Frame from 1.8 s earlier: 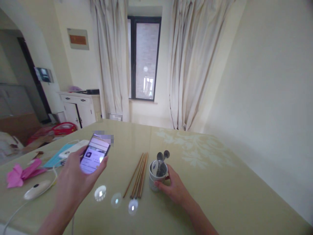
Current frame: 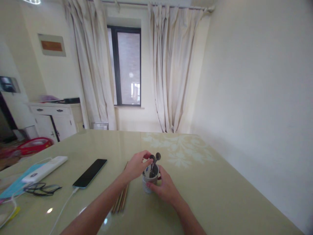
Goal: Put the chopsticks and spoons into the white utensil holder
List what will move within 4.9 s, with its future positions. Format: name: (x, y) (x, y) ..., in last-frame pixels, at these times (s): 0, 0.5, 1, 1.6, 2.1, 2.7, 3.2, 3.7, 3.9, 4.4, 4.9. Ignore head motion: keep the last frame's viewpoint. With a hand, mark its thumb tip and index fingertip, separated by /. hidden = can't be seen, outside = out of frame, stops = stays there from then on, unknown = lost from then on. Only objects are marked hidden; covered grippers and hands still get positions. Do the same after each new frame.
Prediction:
bunch of wooden chopsticks: (121, 197) (121, 197) (121, 197) (124, 187) (130, 169) (130, 173) (127, 181) stops
metal spoon with oval bowl: (152, 164) (122, 152) (111, 181) (107, 181) (98, 180) stops
metal spoon with round bowl: (157, 160) (157, 160) (157, 160) (154, 164) (166, 158) (164, 162) (143, 184) (119, 178) (114, 176) (117, 173) (120, 171)
left hand: (153, 159)/(152, 158) (121, 140)/(120, 141) (117, 166)/(117, 168) (136, 183)/(132, 166) (138, 178)/(137, 168) (137, 197)/(138, 181) (135, 185)/(141, 177) unknown
right hand: (148, 185)/(150, 168) (148, 185)/(151, 167) (157, 171)/(161, 165) (158, 171)/(158, 158) (173, 168)/(179, 153) (170, 171)/(177, 155) (148, 186)/(147, 171) (157, 171)/(152, 164) (158, 168)/(154, 164) (151, 174)/(149, 167) (150, 174)/(149, 166)

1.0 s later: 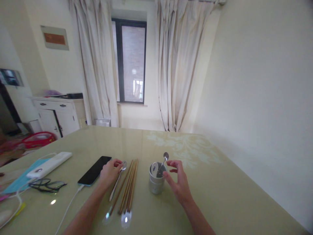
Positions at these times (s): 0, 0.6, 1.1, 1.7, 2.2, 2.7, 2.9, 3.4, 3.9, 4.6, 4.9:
bunch of wooden chopsticks: (128, 187) (130, 186) (136, 167) (135, 171) (132, 180) stops
metal spoon with oval bowl: (118, 180) (116, 181) (111, 184) stops
metal spoon with round bowl: (163, 163) (163, 164) (177, 159) (175, 164) (153, 185) (125, 176) (119, 174) (122, 171) (125, 169) (123, 167) (122, 167)
white ceramic spoon: (155, 170) (155, 170) (155, 170) (155, 170) (155, 170) (155, 170) (155, 170) (157, 170) (159, 170) (159, 167) (163, 162)
left hand: (121, 164)/(121, 166) (141, 182)/(137, 164) (143, 177)/(142, 166) (142, 196)/(143, 180) (143, 185)/(148, 176) unknown
right hand: (164, 171)/(168, 165) (166, 172)/(165, 158) (183, 170)/(189, 154) (180, 172)/(187, 156) (157, 187)/(156, 172) (165, 171)/(160, 164) (166, 168)/(161, 163) (158, 174)/(155, 166) (157, 174)/(156, 165) (164, 174)/(162, 160) (172, 171)/(171, 157)

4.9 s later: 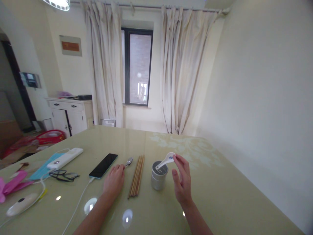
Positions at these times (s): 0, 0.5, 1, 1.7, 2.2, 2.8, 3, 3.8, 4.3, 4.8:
white utensil holder cup: (158, 176) (158, 176) (158, 176) (158, 176) (152, 172) (144, 168) (145, 170) (153, 166) (151, 167) (149, 164)
bunch of wooden chopsticks: (136, 177) (136, 177) (136, 177) (136, 177) (136, 177) (133, 179) (134, 176) (140, 163) (140, 161) (132, 175)
metal spoon with round bowl: (127, 164) (124, 175) stops
white ceramic spoon: (166, 161) (155, 166) (128, 166) (129, 166) (131, 166) (134, 165) (134, 166) (133, 162) (132, 164) (132, 167)
left hand: (122, 170)/(124, 171) (150, 168)/(152, 162) (128, 159)/(128, 160) (127, 160)/(127, 161) (129, 167)/(125, 165) (132, 166)/(132, 164) (135, 169)/(133, 164) (137, 170)/(134, 162) (139, 164)/(139, 154) (167, 187)/(174, 176)
right hand: (174, 169)/(173, 156) (161, 187)/(160, 166) (166, 171)/(165, 162) (161, 173)/(166, 160) (149, 181)/(154, 167) (140, 177)/(147, 165) (142, 181)/(149, 164) (150, 173)/(157, 161) (148, 175)/(156, 161) (161, 172)/(160, 162)

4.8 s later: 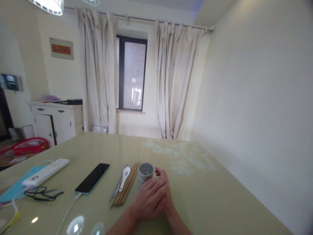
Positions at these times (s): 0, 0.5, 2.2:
left hand: (163, 197)/(170, 183) (161, 195)/(168, 179) (159, 185)/(164, 208)

